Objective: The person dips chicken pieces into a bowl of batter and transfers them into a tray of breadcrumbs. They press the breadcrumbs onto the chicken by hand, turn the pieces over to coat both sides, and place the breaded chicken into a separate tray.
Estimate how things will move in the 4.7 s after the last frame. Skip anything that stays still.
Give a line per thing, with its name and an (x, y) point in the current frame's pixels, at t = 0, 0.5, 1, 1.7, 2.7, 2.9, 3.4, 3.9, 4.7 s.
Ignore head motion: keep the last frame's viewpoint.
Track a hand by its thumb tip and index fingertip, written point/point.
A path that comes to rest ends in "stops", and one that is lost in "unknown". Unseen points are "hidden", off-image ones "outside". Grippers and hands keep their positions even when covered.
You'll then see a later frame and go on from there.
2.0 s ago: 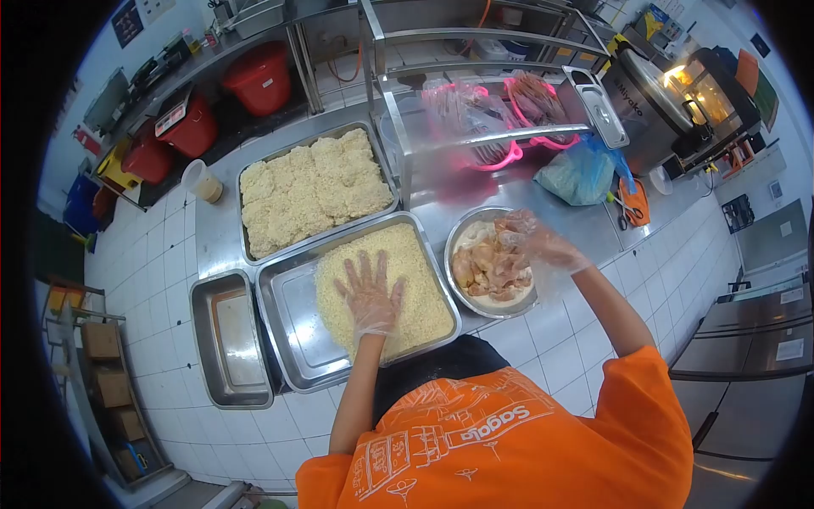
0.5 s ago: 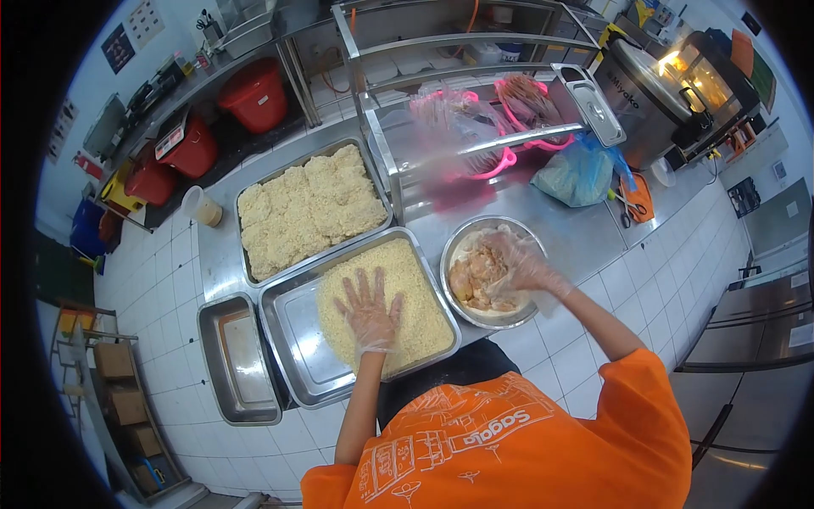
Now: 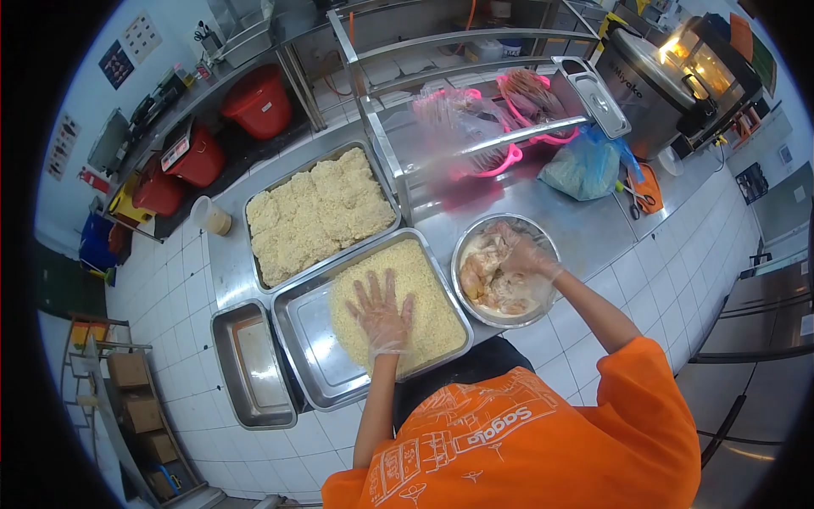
right hand: (500, 268)/(493, 228) (488, 296)/(472, 278) (497, 276)/(488, 266) (510, 286)/(491, 263) (497, 276)/(486, 251) (490, 280)/(475, 266) (505, 296)/(486, 262) (498, 267)/(482, 243) (514, 291)/(489, 263)

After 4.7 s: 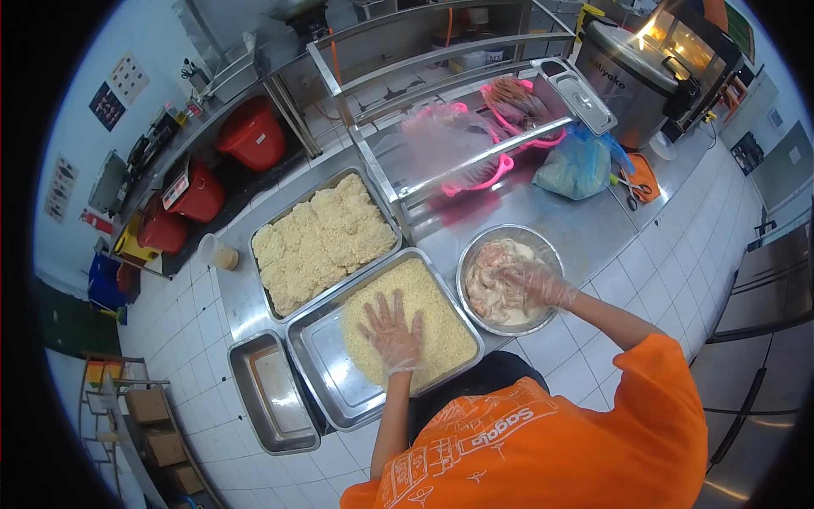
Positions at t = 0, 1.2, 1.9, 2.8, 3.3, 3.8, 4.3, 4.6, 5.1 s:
chicken piece: hidden hidden hidden hidden (512, 279) (407, 325) (407, 325) (407, 325) hidden
right hand: (520, 297)/(492, 273) (495, 299)/(490, 287) (508, 293)/(495, 259) (530, 285)/(519, 253) (501, 302)/(490, 261) (399, 310)/(388, 284) (416, 290)/(407, 258) (508, 267)/(510, 232) (532, 276)/(534, 247)

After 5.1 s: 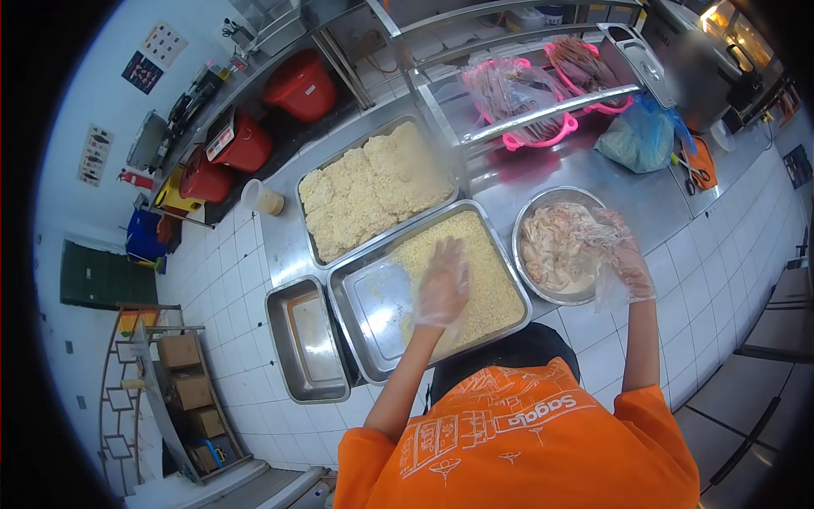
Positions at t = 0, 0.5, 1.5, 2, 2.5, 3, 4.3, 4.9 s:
left hand: (466, 266)/(456, 238) (481, 266)/(463, 228) (412, 264)/(432, 262) (490, 255)/(476, 215) (483, 250)/(473, 216) (449, 258)/(416, 233) (446, 319)/(413, 290) (438, 278)/(426, 259)
right hand: (590, 244)/(594, 214) (591, 242)/(594, 218) (597, 244)/(594, 223) (593, 242)/(596, 222) (577, 265)/(572, 233) (578, 256)/(579, 224) (573, 258)/(583, 224) (573, 262)/(581, 232)

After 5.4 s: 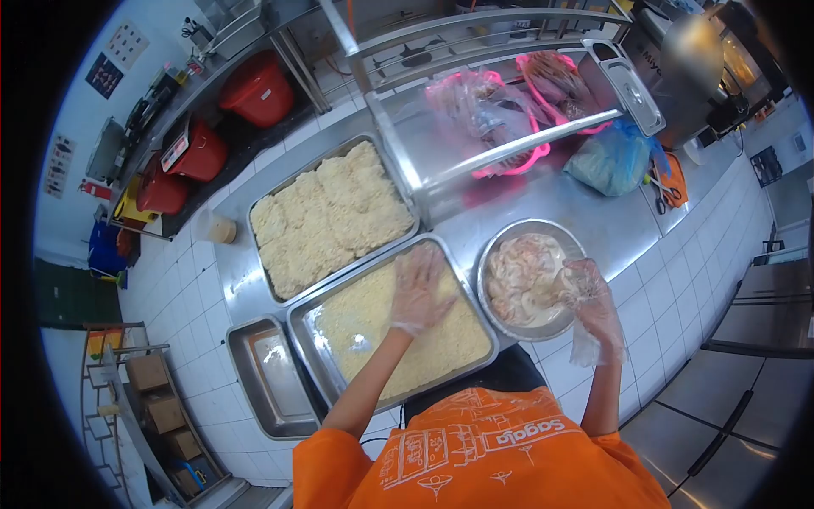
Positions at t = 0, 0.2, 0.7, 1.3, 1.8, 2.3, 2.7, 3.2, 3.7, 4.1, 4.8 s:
chicken piece: hidden hidden hidden hidden hidden hidden hidden (404, 307) (386, 314) (398, 324) (353, 316)
left hand: (456, 295)/(438, 251) (458, 302)/(442, 251) (451, 273)/(432, 231) (413, 283)/(389, 251) (434, 301)/(414, 264) (420, 310)/(398, 275) (422, 295)/(411, 272) (425, 296)/(410, 293) (405, 306)/(380, 289) (409, 333)/(385, 308) (348, 309)/(338, 302)
right hand: (557, 299)/(566, 269) (561, 291)/(569, 261) (558, 285)/(563, 251) (557, 277)/(560, 250) (566, 277)/(566, 254) (565, 277)/(566, 251) (563, 285)/(568, 258) (559, 294)/(565, 267) (570, 302)/(567, 265) (565, 298)/(568, 264) (556, 297)/(566, 256)

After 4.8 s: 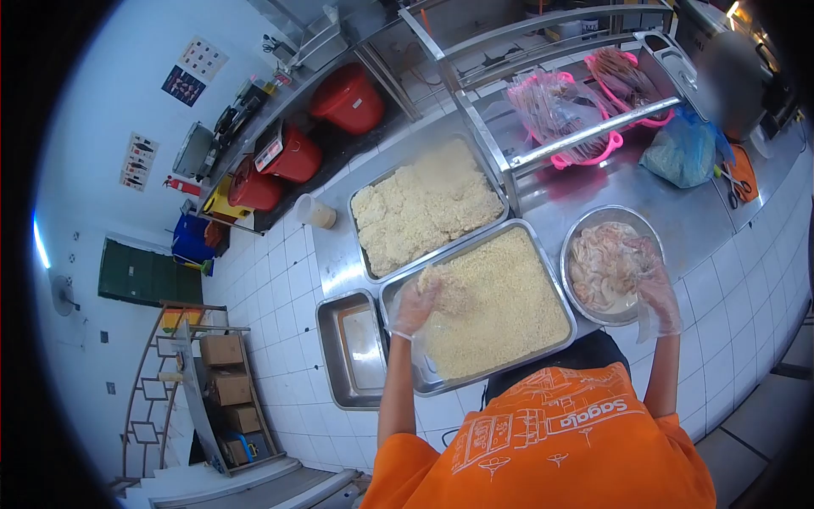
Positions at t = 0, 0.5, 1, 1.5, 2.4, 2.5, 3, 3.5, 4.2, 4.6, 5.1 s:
chicken piece: (443, 291) (386, 201) stops
chicken piece: hidden hidden hidden (630, 279) (497, 294) (495, 294) (504, 285) hidden hidden hidden hidden
left hand: (439, 282)/(430, 278) (387, 189)/(378, 196) (383, 179)/(362, 186) (405, 187)/(384, 172) (468, 327)/(444, 294) (483, 338)/(448, 298) (496, 330)/(470, 303) (514, 285)/(490, 263) (488, 321)/(466, 296) (528, 282)/(520, 258) (536, 293)/(530, 253)
right hand: (631, 282)/(642, 242) (622, 285)/(628, 250) (619, 286)/(635, 253) (633, 275)/(644, 249) (506, 275)/(492, 258) (500, 280)/(487, 260) (554, 240)/(553, 209) (648, 262)/(656, 237) (654, 270)/(664, 244) (650, 269)/(659, 245) (646, 269)/(656, 245)

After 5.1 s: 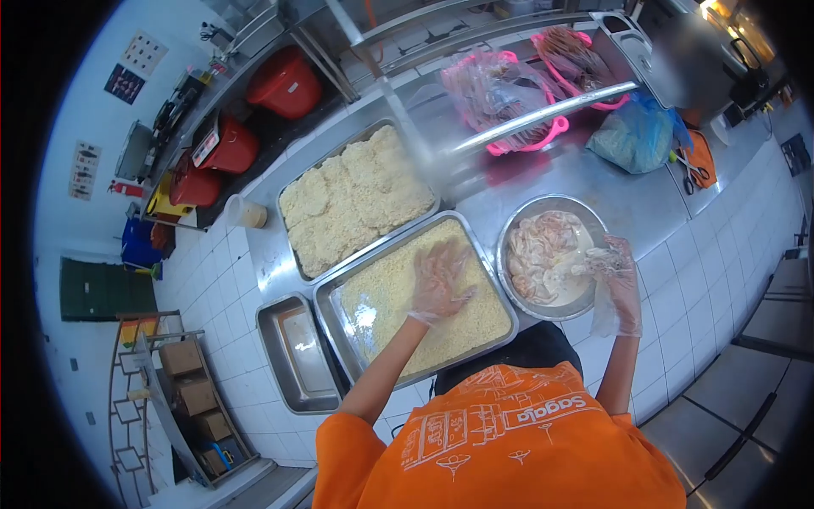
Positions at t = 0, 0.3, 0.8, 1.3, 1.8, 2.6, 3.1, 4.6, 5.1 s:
chicken piece: hidden hidden (433, 292) hidden hidden (408, 291) (406, 281) (412, 291) (418, 266)
left hand: (473, 288)/(465, 247) (476, 285)/(464, 241) (453, 306)/(446, 281) (478, 280)/(459, 233) (403, 270)/(377, 257) (448, 284)/(412, 267) (423, 288)/(402, 261) (410, 286)/(403, 274) (446, 258)/(431, 232)
right hand: (592, 263)/(603, 238) (586, 260)/(596, 232) (561, 248)/(555, 218) (572, 258)/(571, 224) (572, 267)/(578, 222) (569, 270)/(577, 235) (569, 273)/(575, 237) (571, 274)/(580, 240) (568, 269)/(577, 232)

